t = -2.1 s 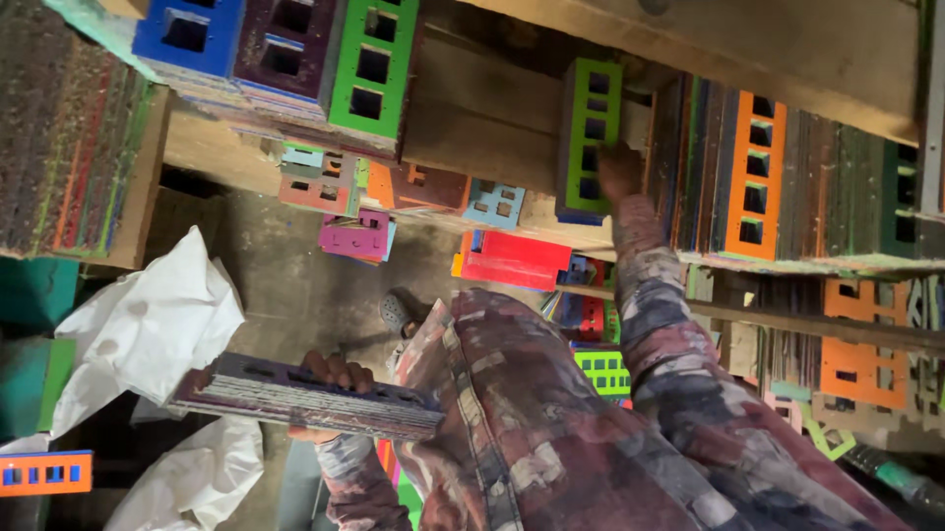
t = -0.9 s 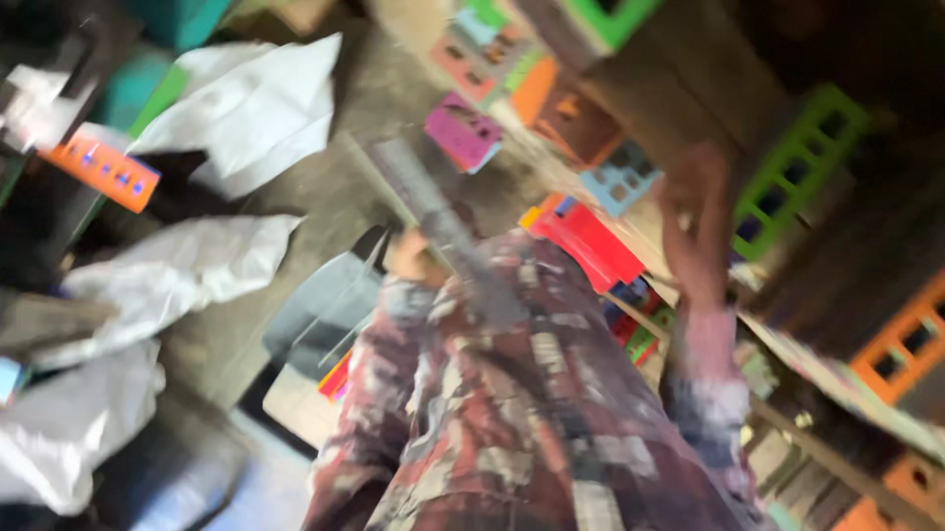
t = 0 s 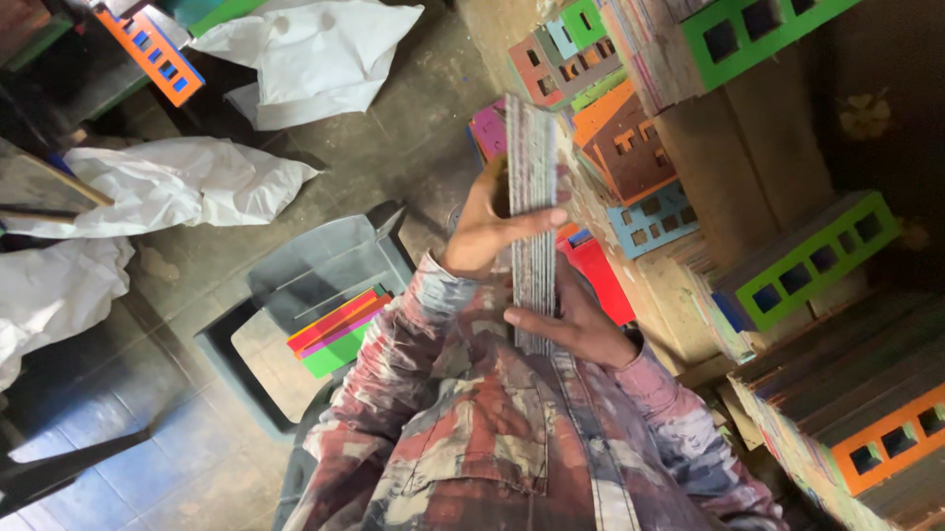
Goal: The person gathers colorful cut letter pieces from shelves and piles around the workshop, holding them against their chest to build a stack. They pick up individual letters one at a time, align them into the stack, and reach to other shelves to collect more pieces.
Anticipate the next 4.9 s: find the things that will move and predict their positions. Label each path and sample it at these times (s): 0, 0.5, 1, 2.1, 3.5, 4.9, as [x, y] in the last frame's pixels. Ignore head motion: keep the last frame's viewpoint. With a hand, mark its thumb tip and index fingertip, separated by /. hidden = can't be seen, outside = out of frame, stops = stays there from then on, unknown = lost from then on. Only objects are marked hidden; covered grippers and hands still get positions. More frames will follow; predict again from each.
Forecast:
thick stack of colorful cut-out panels: [532, 224] [516, 241] [502, 247] [506, 242] [512, 236] [512, 237]
left hand: [550, 227]/[540, 159] [540, 243]/[530, 181] [521, 240]/[517, 199] [521, 235]/[511, 195] [527, 232]/[514, 189] [529, 234]/[516, 192]
right hand: [515, 316]/[531, 244] [531, 300]/[540, 242] [537, 292]/[539, 240] [531, 289]/[556, 223] [524, 292]/[556, 219] [520, 301]/[557, 219]

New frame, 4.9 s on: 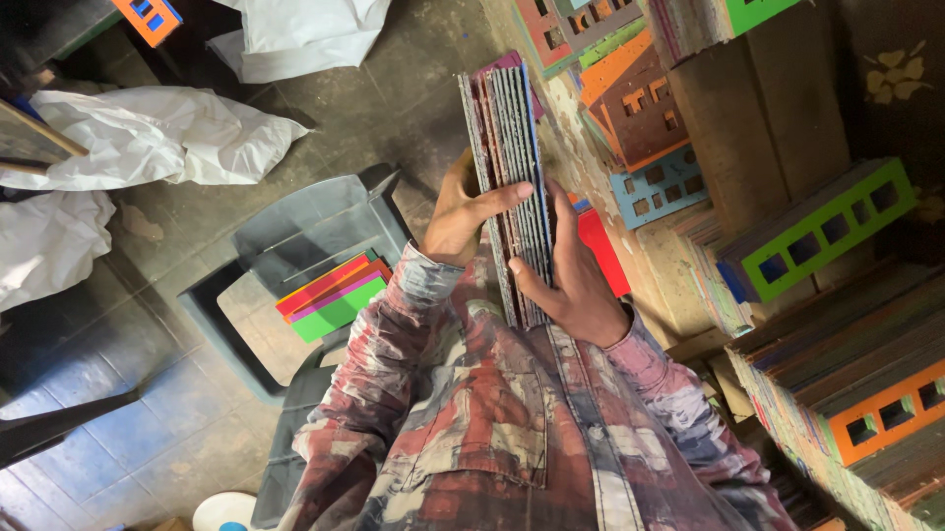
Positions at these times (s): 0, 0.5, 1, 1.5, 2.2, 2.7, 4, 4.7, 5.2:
thick stack of colorful cut-out panels: [508, 196] [508, 196] [511, 195] [512, 196] [472, 209] [466, 201] [472, 170] [471, 173] [464, 169]
green and orange cut-out panels: [760, 12] [760, 12] [760, 12] [760, 12] [760, 12] outside outside outside [854, 121]
left hand: [525, 193]/[513, 148] [526, 192]/[513, 148] [533, 192]/[514, 148] [533, 191]/[514, 148] [491, 193]/[500, 163] [476, 189]/[490, 157] [482, 152]/[498, 120] [477, 155]/[491, 119] [472, 157]/[488, 125]
right hand: [514, 265]/[556, 178] [511, 265]/[554, 177] [515, 266]/[555, 180] [513, 264]/[555, 177] [538, 230]/[527, 186] outside outside [877, 47]/[861, 42] [845, 121]/[836, 114]

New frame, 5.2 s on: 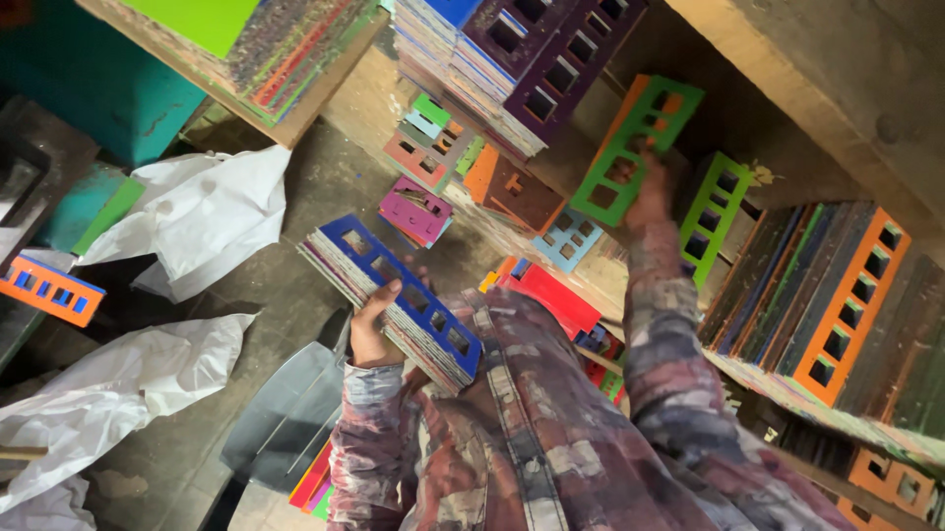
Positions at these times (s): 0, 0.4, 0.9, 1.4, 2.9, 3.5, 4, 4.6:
thick stack of colorful cut-out panels: [393, 301] [385, 308] [389, 308] [391, 307] [380, 312] [376, 315] [382, 316] [384, 315]
green and orange cut-out panels: [636, 149] [608, 163] [588, 180] [588, 180] [588, 180] hidden hidden hidden
purple and orange cut-out panels: [576, 62] [576, 62] [576, 57] [585, 62] [659, 139] [596, 145] hidden hidden
left hand: [394, 290]/[396, 258] [386, 295]/[383, 259] [388, 293]/[385, 260] [391, 292]/[388, 261] [378, 300]/[387, 267] stops
right hand: [647, 133]/[640, 130] [611, 126]/[633, 119] [566, 58]/[586, 58] [588, 71]/[594, 61] [663, 142]/[687, 119] [580, 106]/[610, 97] [562, 49]/[574, 43] [581, 58]/[594, 51]

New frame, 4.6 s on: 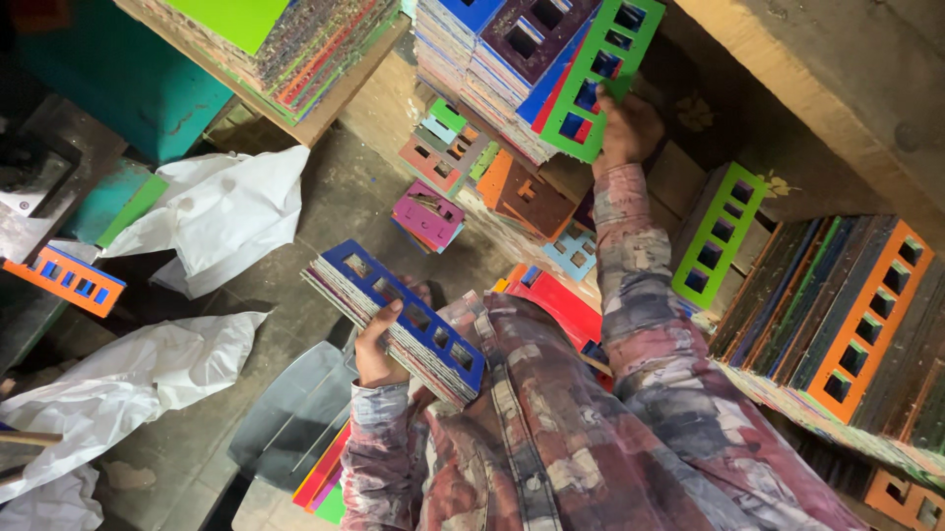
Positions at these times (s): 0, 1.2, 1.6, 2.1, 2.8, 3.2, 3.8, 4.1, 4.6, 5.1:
thick stack of colorful cut-out panels: [396, 322] [377, 327] [382, 322] [387, 320] [374, 327] [363, 331] [386, 328] [403, 324] [444, 305] [454, 313]
green, red and blue cut-out panels: [600, 77] [620, 160] [620, 160] [620, 160] hidden hidden hidden hidden hidden hidden
blue cut-out panels: hidden [576, 70] [587, 67] [599, 68] [624, 162] [618, 152] [624, 154] [636, 193] [553, 257] [481, 274]
left hand: [395, 309]/[399, 277] [375, 317]/[380, 282] [380, 313]/[385, 281] [383, 309]/[385, 276] [371, 319]/[378, 286] [360, 325]/[369, 300] [385, 320]/[392, 289] [407, 313]/[415, 279] [456, 300]/[460, 283] [462, 289]/[469, 280]
right hand: [599, 76]/[613, 69] [591, 108]/[610, 106] [578, 76]/[584, 80] [600, 71]/[597, 63] [627, 163]/[645, 157] [577, 166]/[633, 158] [571, 157]/[580, 154] [603, 210]/[617, 196] [549, 298]/[558, 259] [489, 305]/[523, 268]

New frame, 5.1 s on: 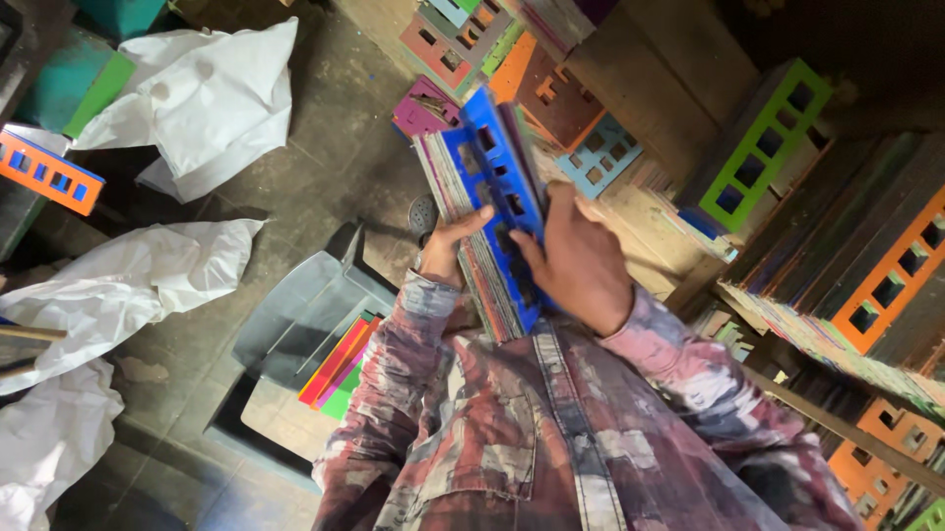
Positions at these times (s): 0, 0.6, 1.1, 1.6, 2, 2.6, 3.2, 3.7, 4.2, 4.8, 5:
thick stack of colorful cut-out panels: [472, 236] [469, 233] [476, 228] [484, 226] [621, 140] [652, 102] [643, 109] [664, 93] [634, 79] [591, 179] [646, 188]
blue cut-out panels: [509, 199] [480, 219] hidden hidden hidden hidden hidden hidden hidden hidden hidden
left hand: [483, 213]/[489, 203] [475, 226]/[485, 191] [500, 239]/[490, 184] [511, 248]/[509, 192] [608, 217]/[631, 93] [636, 142]/[679, 24] [638, 145]/[690, 31] [642, 135]/[693, 43] [630, 126]/[678, 57] [645, 202]/[612, 123] [673, 215]/[656, 142]
right hand: [516, 232]/[554, 194] [474, 293]/[520, 200] [486, 299]/[498, 205] [493, 314]/[500, 230] [582, 175]/[574, 134] [612, 116]/[612, 89] [574, 142]/[612, 105] [604, 126]/[708, 45] [576, 139]/[728, 85] [550, 240]/[610, 235] [592, 253]/[640, 247]

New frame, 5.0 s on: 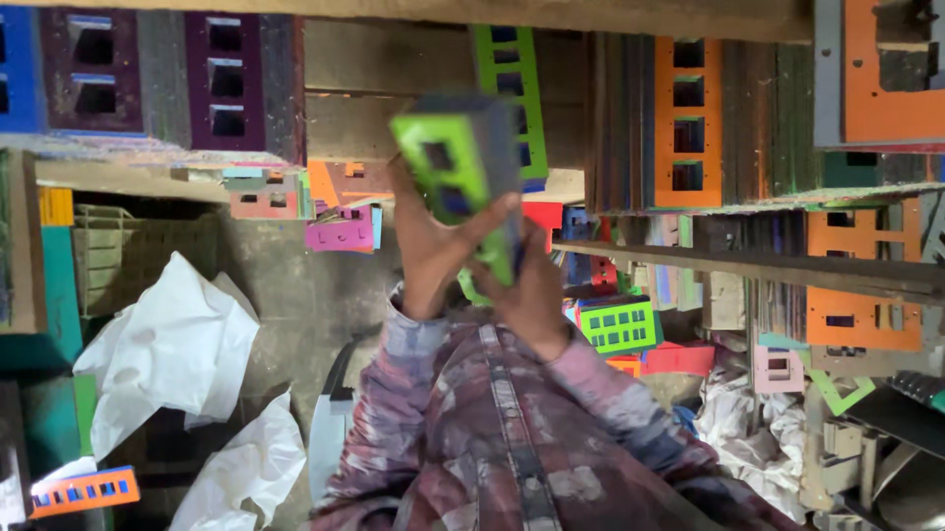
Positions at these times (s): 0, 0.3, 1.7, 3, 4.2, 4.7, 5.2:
thick stack of colorful cut-out panels: [465, 184] [514, 162] [522, 121] [511, 115] [498, 82] stops
left hand: [488, 197]/[430, 151] [495, 177]/[489, 146] [505, 85]/[489, 62] [493, 83]/[505, 77] [431, 266]/[418, 264] [379, 259]/[378, 256] [331, 278]/[334, 277]
right hand: [476, 263]/[521, 220] [525, 215]/[519, 186] [556, 120]/[533, 131] [588, 187]/[511, 180] [436, 276]/[432, 289] [376, 242]/[376, 251] [288, 93]/[311, 82]

